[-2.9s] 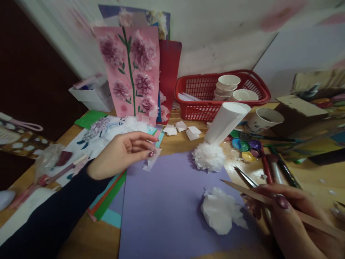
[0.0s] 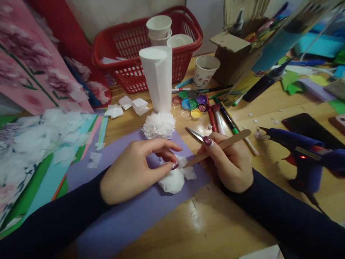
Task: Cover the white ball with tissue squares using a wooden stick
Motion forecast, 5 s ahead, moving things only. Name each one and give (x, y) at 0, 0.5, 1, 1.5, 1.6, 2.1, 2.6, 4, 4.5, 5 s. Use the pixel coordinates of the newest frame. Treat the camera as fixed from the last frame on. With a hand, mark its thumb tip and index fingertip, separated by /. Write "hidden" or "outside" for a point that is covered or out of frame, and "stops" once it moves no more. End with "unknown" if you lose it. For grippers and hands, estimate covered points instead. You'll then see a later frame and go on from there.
pointed wooden stick: (218, 148) (236, 162) (223, 165) (228, 162) (232, 162) (218, 165) hidden hidden (226, 165) (227, 165)
left hand: (172, 164)/(179, 153) (175, 163)/(187, 141) (164, 171)/(170, 142) (152, 190)/(153, 147) (152, 189)/(153, 148) (152, 192)/(151, 150) (152, 192)/(151, 149) (45, 154)/(50, 148) (62, 144)/(66, 135) (70, 145)/(77, 145)
right hand: (205, 139)/(201, 157) (217, 152)/(205, 167) (203, 159)/(199, 172) (212, 152)/(202, 170) (217, 150)/(204, 168) (200, 159)/(197, 172) unknown

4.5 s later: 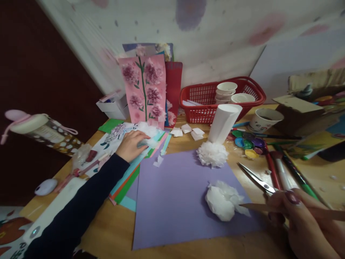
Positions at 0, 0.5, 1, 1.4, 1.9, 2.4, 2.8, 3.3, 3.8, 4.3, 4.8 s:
pointed wooden stick: (294, 211) (295, 211) (302, 224) (284, 216) (332, 252) (297, 243) (298, 245) (289, 246) (303, 254) (290, 251) outside
white tissue square: hidden (150, 143) (192, 172) (244, 235) (243, 213) hidden hidden hidden hidden hidden hidden
left hand: (147, 144)/(149, 139) (150, 146)/(152, 147) (187, 173)/(184, 172) (242, 235)/(241, 236) (235, 211)/(235, 215) (205, 216)/(193, 172) (206, 220)/(188, 168) (207, 220)/(190, 169) (206, 220)/(190, 169) (207, 219)/(189, 168) (209, 222)/(195, 170)
right hand: (284, 192)/(275, 212) (281, 189)/(276, 213) (281, 207)/(271, 222) (282, 200)/(267, 211) (324, 237)/(300, 247) (286, 230)/(272, 235) (279, 232)/(268, 238) (272, 233)/(263, 239) (285, 243)/(270, 243) (273, 241)/(260, 239) outside/(252, 254)

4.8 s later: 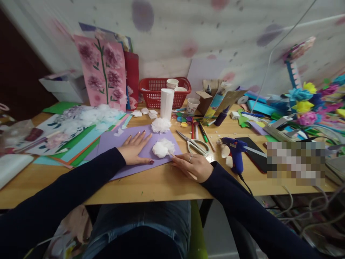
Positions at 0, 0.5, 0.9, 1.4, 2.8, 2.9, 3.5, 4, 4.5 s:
pointed wooden stick: (183, 167) (184, 164) (185, 162) (184, 162) (203, 144) (201, 139) (160, 120) (157, 122) (157, 125)
right hand: (177, 166)/(170, 160) (177, 162)/(171, 159) (178, 160)/(173, 156) (177, 160)/(172, 156) (201, 136)/(195, 144) (201, 131)/(197, 138) (159, 106)/(162, 121) (154, 116)/(158, 128) (152, 121)/(158, 131)

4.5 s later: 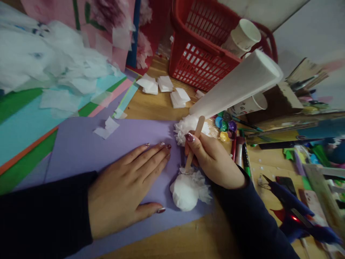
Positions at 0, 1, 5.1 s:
pointed wooden stick: (194, 144) (206, 152) (272, 227)
left hand: (167, 205)/(169, 159) (169, 203)/(168, 159) (179, 168)/(188, 152)
right hand: (187, 134)/(189, 154) (196, 146)/(198, 164) (244, 206)/(232, 207)

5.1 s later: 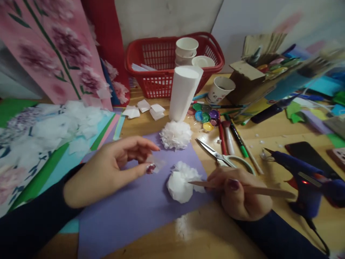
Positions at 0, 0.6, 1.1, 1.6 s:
pointed wooden stick: (243, 189) (237, 177) (262, 205) (244, 199)
white tissue square: (156, 164) (191, 181) (194, 177) (194, 177)
left hand: (151, 163)/(156, 150) (185, 179)/(192, 166) (189, 175)/(194, 164) (188, 174)/(196, 163)
right hand: (219, 179)/(210, 184) (221, 167)/(213, 175) (243, 193)/(221, 193) (221, 187)/(209, 189)

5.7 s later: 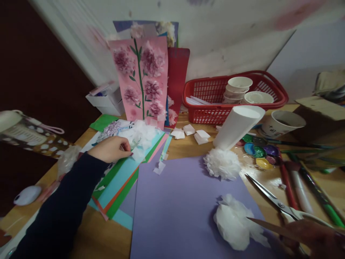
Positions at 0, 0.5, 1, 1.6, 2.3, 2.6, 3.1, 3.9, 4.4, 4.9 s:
pointed wooden stick: hidden hidden (322, 252) (320, 250) outside (333, 251) outside (291, 222) (332, 232) (324, 239)
white tissue square: (137, 154) (164, 166) (218, 205) (222, 206) (216, 222) (222, 230) (242, 217) (236, 206) stops
left hand: (134, 154)/(128, 154) (160, 166)/(163, 162) (211, 202)/(217, 205) (219, 198)/(218, 203) (216, 210)/(216, 213) (223, 219)/(223, 222) (239, 211)/(238, 215) (231, 241)/(241, 200) (226, 238)/(239, 200) (227, 241)/(238, 200)

